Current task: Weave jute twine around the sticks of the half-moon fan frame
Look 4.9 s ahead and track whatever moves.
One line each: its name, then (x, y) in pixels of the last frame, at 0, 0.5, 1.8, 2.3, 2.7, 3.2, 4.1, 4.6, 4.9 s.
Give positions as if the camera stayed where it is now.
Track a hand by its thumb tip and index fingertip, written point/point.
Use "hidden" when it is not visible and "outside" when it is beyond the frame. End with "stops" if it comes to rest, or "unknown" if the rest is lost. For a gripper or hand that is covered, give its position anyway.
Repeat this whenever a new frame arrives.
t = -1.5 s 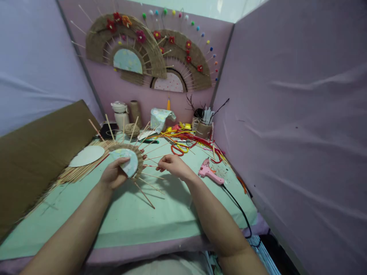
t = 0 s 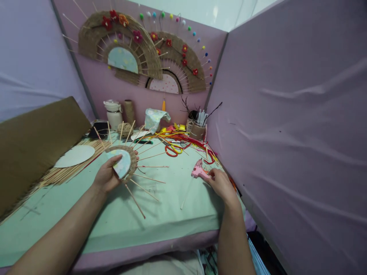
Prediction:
half-moon fan frame with sticks and jute twine: (122, 163) (121, 163) (117, 161) (117, 161) (118, 162) (112, 160) (115, 162) stops
pink hot glue gun: (200, 171) (203, 158) (174, 164) (183, 168) (181, 173) stops
left hand: (124, 157)/(132, 151) (124, 157)/(131, 148) (116, 155)/(127, 147) (116, 155)/(127, 149) (117, 156)/(128, 147) (111, 154)/(119, 144) (113, 155)/(125, 148) stops
right hand: (205, 176)/(208, 175) (208, 166)/(202, 172) (174, 175)/(174, 176) (181, 174)/(185, 173) (158, 171)/(156, 170) (126, 164)/(124, 166) (134, 172)/(135, 159) (137, 165)/(140, 160) (136, 166)/(139, 160)

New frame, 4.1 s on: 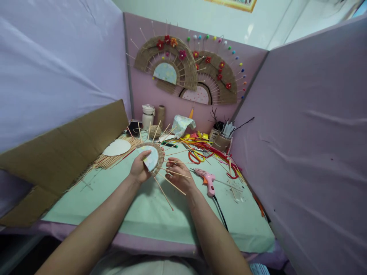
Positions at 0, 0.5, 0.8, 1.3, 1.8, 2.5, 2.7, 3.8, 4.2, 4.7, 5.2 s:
left hand: (152, 152)/(161, 147) (152, 152)/(160, 147) (152, 152)/(161, 148) (151, 152)/(159, 147) (150, 152)/(161, 147) (151, 151)/(161, 147) (150, 151)/(159, 147) (154, 152)/(154, 150) (158, 155)/(157, 152) (156, 153)/(153, 154) (154, 152)/(152, 152)

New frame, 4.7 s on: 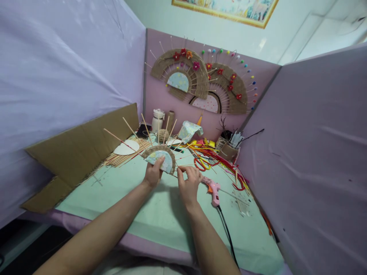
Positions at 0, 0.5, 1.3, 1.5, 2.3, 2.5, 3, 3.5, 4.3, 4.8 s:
left hand: (165, 156)/(163, 156) (164, 154)/(162, 155) (175, 164)/(175, 160) (174, 163)/(174, 158) (173, 162)/(173, 156) (173, 162)/(174, 156) (176, 166)/(177, 160) (170, 158)/(171, 153) (169, 160)/(172, 157) (170, 162)/(174, 157)
right hand: (179, 169)/(177, 170) (179, 169)/(176, 170) (179, 171)/(176, 170) (179, 171)/(176, 168) (180, 169)/(179, 169) (181, 170)/(179, 169) (183, 169)/(181, 171) (187, 168)/(191, 163) (179, 171)/(177, 162) (180, 169)/(177, 165)

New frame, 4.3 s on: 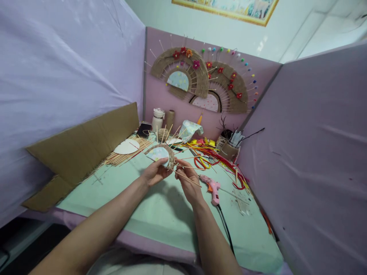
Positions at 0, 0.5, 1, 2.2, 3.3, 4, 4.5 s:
left hand: (169, 160)/(172, 156) (170, 161)/(174, 157) (170, 160)/(173, 158) (170, 158)/(177, 156) (172, 159)/(178, 159) (176, 165)/(179, 159) (177, 166)/(180, 160)
right hand: (179, 170)/(177, 161) (179, 168)/(177, 164) (179, 169)/(177, 165) (183, 168)/(180, 164) (199, 179)/(196, 177) (187, 167)/(186, 165) (187, 167)/(185, 167)

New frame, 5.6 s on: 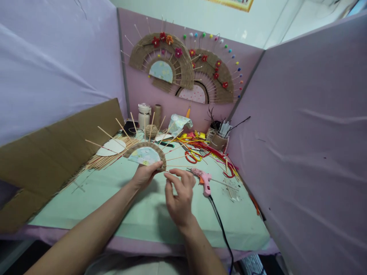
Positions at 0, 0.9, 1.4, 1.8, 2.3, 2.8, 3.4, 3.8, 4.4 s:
half-moon fan frame with sticks and jute twine: (146, 157) (137, 152) (138, 152) (143, 155) stops
pink hot glue gun: (204, 180) (198, 170) (215, 171) (191, 178) (186, 177) (186, 177) (185, 177) (204, 177) (219, 177)
left hand: (163, 161)/(159, 157) (155, 154)/(149, 149) (156, 155)/(150, 149) (160, 159)/(156, 153) (162, 162)/(160, 157) (163, 162)/(161, 158) (163, 162)/(161, 158) (163, 162)/(160, 158) (161, 159)/(157, 154)
right hand: (171, 181)/(165, 174) (199, 175)/(203, 174) (204, 175)/(207, 170) (188, 183)/(181, 188) (181, 185)/(176, 189) (181, 185)/(177, 190) (181, 185)/(178, 192) unknown

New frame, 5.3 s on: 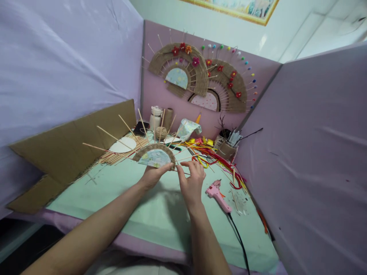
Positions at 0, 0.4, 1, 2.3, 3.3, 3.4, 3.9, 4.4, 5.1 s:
half-moon fan frame with sticks and jute twine: (155, 157) (157, 158) (158, 158) (158, 158) (156, 154) (160, 156) (180, 158) (177, 162) (166, 146)
left hand: (172, 163)/(171, 158) (173, 164)/(172, 160) (174, 165)/(172, 160) (173, 165)/(172, 162) (167, 156)/(170, 156) (171, 158)/(176, 162) (181, 173)/(183, 169) (177, 170)/(188, 160) (168, 156)/(165, 140)
right hand: (179, 166)/(181, 164) (179, 166)/(178, 166) (179, 168)/(178, 167) (180, 170)/(179, 166) (175, 177)/(176, 163) (167, 177)/(167, 166) (189, 165)/(183, 164) (184, 169)/(181, 162) (215, 187)/(217, 182)

